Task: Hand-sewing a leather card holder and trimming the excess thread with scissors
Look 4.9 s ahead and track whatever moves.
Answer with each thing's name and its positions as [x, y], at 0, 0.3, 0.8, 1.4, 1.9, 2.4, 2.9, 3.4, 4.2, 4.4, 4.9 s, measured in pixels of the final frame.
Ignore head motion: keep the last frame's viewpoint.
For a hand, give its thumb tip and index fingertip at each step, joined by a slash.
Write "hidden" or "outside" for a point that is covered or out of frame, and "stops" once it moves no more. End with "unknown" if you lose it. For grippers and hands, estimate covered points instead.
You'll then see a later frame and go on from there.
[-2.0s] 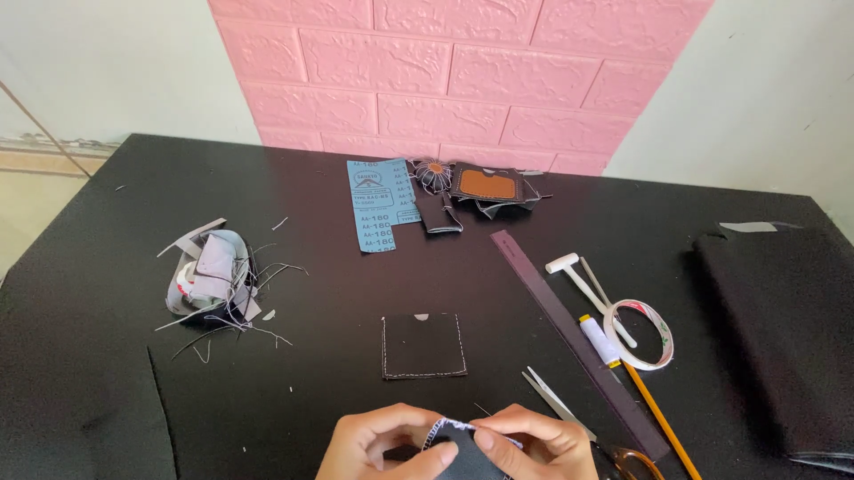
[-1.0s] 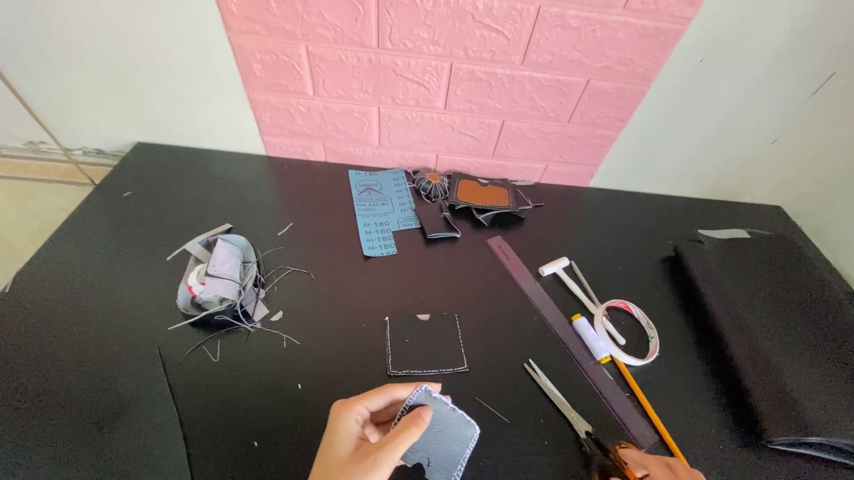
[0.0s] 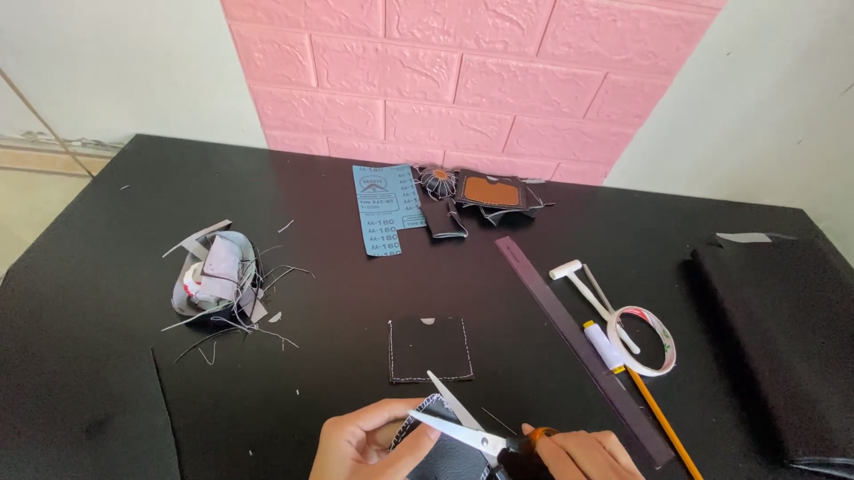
orange-handled scissors: [491, 443] [490, 441] [489, 442] [484, 445] [486, 443] [487, 449] [428, 404] [389, 387] stops
small black leather pocket with thick white stitching: [444, 449] [448, 453] [443, 455] [440, 453] [443, 456] [439, 462] [369, 424] [308, 410] [304, 416] [304, 418] [302, 410]
left hand: [438, 429]/[443, 398] [439, 436]/[452, 411] [430, 428]/[450, 430] [428, 427]/[453, 433] [430, 427]/[451, 434] [426, 434]/[445, 430] [346, 384]/[360, 377] [285, 360]/[304, 365] [283, 364]/[294, 379] [284, 364]/[294, 378] [281, 371]/[301, 361]
right hand: [511, 458]/[532, 463] [511, 458]/[539, 460] [514, 450]/[534, 447] [501, 459]/[539, 473] [509, 449]/[537, 465] [511, 446]/[535, 460] [457, 409]/[470, 394] [386, 410]/[436, 420] [396, 404]/[438, 425] [397, 400]/[437, 421] [394, 399]/[434, 412]

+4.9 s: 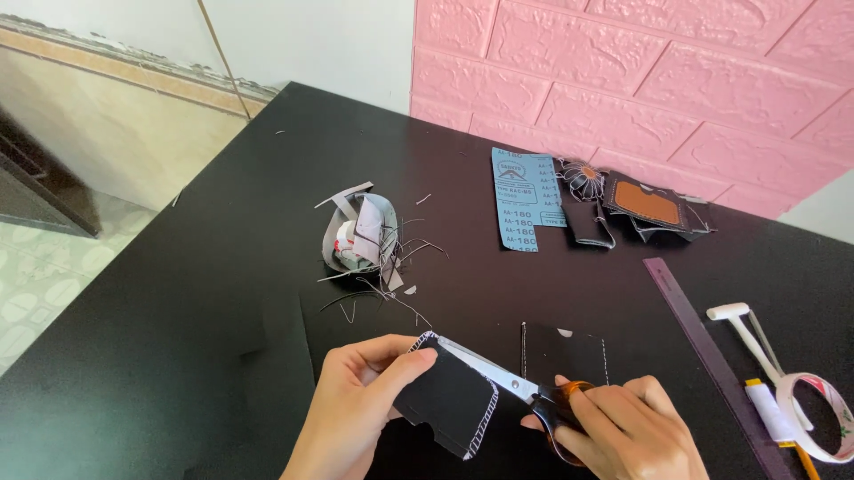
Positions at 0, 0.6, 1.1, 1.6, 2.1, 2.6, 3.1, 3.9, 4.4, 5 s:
orange-handled scissors: [523, 389] [517, 383] [493, 356] [489, 346] [488, 343] [491, 360] [491, 359] [488, 358] [501, 336] [471, 353]
small black leather pocket with thick white stitching: [446, 397] [442, 394] [419, 368] [414, 360] [412, 358] [420, 373] [422, 372] [418, 369] [405, 356] [417, 366]
left hand: [430, 352]/[446, 346] [426, 352]/[439, 344] [401, 330]/[415, 327] [392, 322]/[406, 319] [391, 321]/[405, 319] [405, 332]/[421, 332] [403, 330]/[422, 333] [399, 330]/[418, 333] [390, 322]/[409, 327] [402, 336]/[424, 331]
right hand: [531, 409]/[575, 436] [530, 397]/[579, 436] [515, 374]/[554, 388] [518, 360]/[547, 370] [514, 358]/[547, 369] [498, 384]/[553, 397] [522, 371]/[551, 391] [528, 366]/[544, 383] [490, 384]/[543, 386] [485, 385]/[510, 361]

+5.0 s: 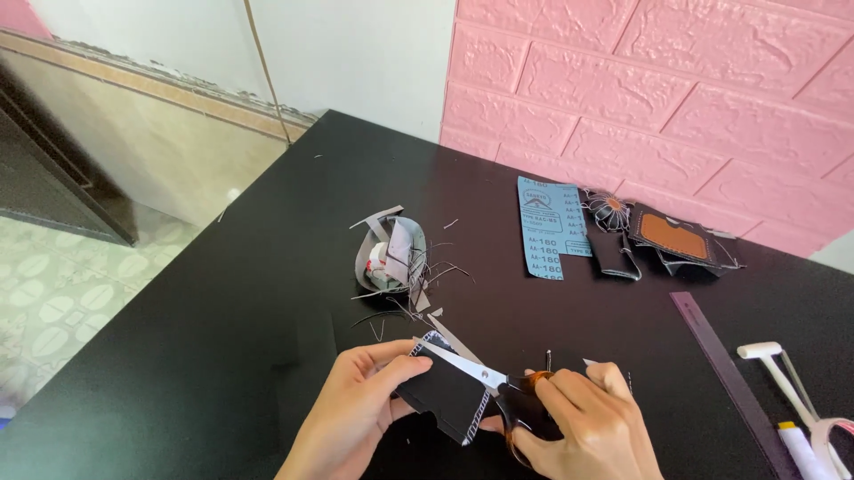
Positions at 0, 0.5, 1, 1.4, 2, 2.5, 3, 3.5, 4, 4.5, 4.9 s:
orange-handled scissors: [494, 380] [489, 379] [487, 377] [488, 379] [481, 381] [467, 363] [483, 326] [580, 370] [728, 475] [698, 460] [735, 478]
small black leather pocket with thick white stitching: [443, 389] [443, 394] [443, 394] [444, 395] [439, 399] [421, 372] [406, 356] [486, 396] outside outside outside
left hand: [429, 359]/[450, 355] [427, 359]/[452, 365] [426, 358]/[456, 363] [427, 359]/[455, 363] [423, 360]/[443, 355] [402, 338]/[423, 334] [399, 333]/[407, 322] [486, 361]/[490, 357] [629, 442]/[640, 471] outside outside
right hand: [507, 413]/[533, 390] [497, 402]/[548, 419] [509, 399]/[545, 408] [526, 397]/[545, 399] [518, 403]/[531, 408] [483, 399]/[510, 401] [510, 329]/[503, 390] [519, 415]/[527, 412] outside outside outside/[671, 464]

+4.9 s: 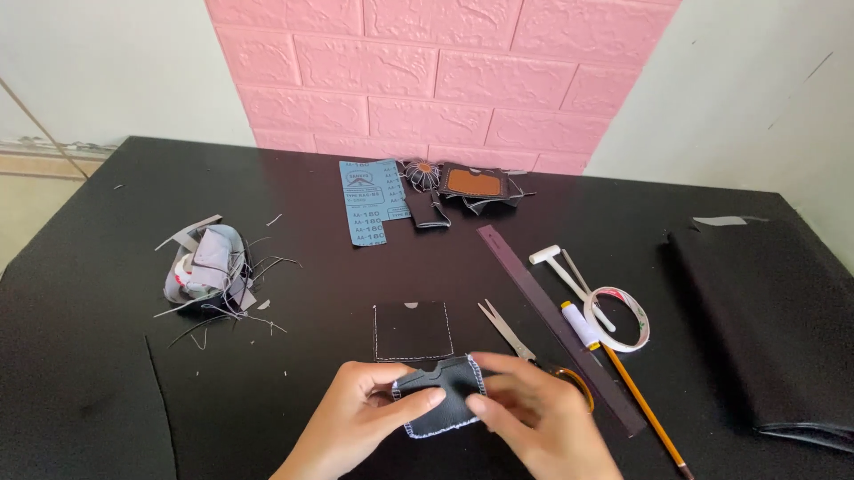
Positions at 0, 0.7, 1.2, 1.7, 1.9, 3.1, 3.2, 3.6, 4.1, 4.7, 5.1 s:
small black leather pocket with thick white stitching: [440, 397] [487, 358] [555, 329] [444, 344] [431, 334] [435, 342] stops
larger black leather card holder with thin stitching: [412, 331] [412, 331] [403, 268] [437, 321] [428, 316] [432, 334] stops
left hand: [438, 392]/[437, 407] [403, 363]/[387, 324] [372, 279]/[361, 277] [386, 303]/[415, 320] [375, 303]/[411, 321] [414, 335]/[427, 316] [414, 336]/[427, 315] [412, 337]/[425, 321] stops
right hand: [479, 400]/[475, 363] [507, 368]/[508, 368] [573, 344]/[568, 349] [479, 342]/[483, 336] [468, 335]/[465, 330] [472, 339]/[477, 317] [472, 339]/[472, 320] [472, 341]/[473, 325] stops

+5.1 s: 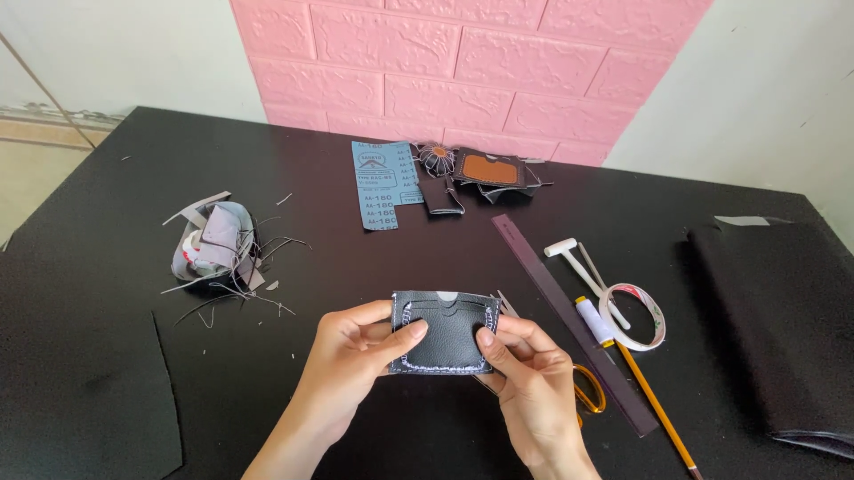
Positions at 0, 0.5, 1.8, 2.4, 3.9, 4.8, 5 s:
small black leather pocket with thick white stitching: [446, 336] [444, 337] [438, 326] [439, 347] [448, 332] [441, 313] [443, 313]
larger black leather card holder with thin stitching: [444, 329] [444, 330] [441, 322] [444, 345] [452, 328] [439, 306] [440, 306]
left hand: [423, 327]/[436, 311] [423, 327]/[436, 312] [429, 332]/[428, 297] [423, 352]/[432, 321] [433, 338]/[431, 342] [418, 331]/[435, 331] [419, 334]/[436, 336]
right hand: [484, 338]/[489, 321] [483, 339]/[486, 320] [470, 341]/[481, 339] [452, 351]/[449, 341] [464, 348]/[471, 319] [472, 346]/[472, 330] [474, 345]/[473, 328]

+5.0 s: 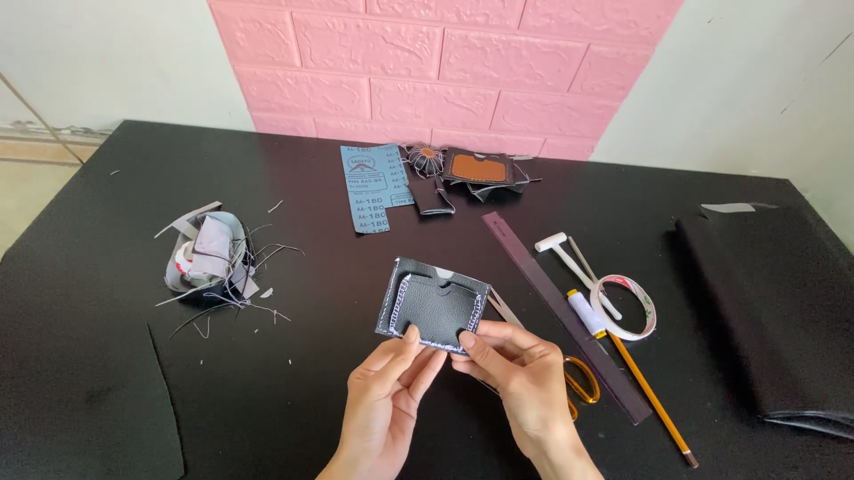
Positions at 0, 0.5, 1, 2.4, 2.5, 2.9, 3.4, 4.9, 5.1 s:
small black leather pocket with thick white stitching: [435, 312] [433, 312] [434, 312] [445, 330] [446, 329] [444, 331] [431, 336] [400, 397] [400, 397]
larger black leather card holder with thin stitching: [432, 305] [430, 305] [431, 307] [445, 321] [446, 321] [444, 322] [431, 329] [401, 390] [401, 390]
left hand: [412, 334]/[429, 335] [408, 331]/[426, 325] [411, 329]/[426, 332] [412, 328]/[420, 326] [413, 329]/[419, 326] [412, 333]/[416, 329] [401, 332]/[402, 334] [373, 403]/[365, 389] [373, 404]/[365, 382]
right hand: [467, 342]/[466, 325] [465, 346]/[462, 328] [466, 345]/[464, 328] [483, 326]/[479, 319] [482, 327]/[478, 318] [481, 326]/[475, 323] [467, 335]/[465, 328] [431, 389]/[438, 366] [431, 390]/[435, 348]

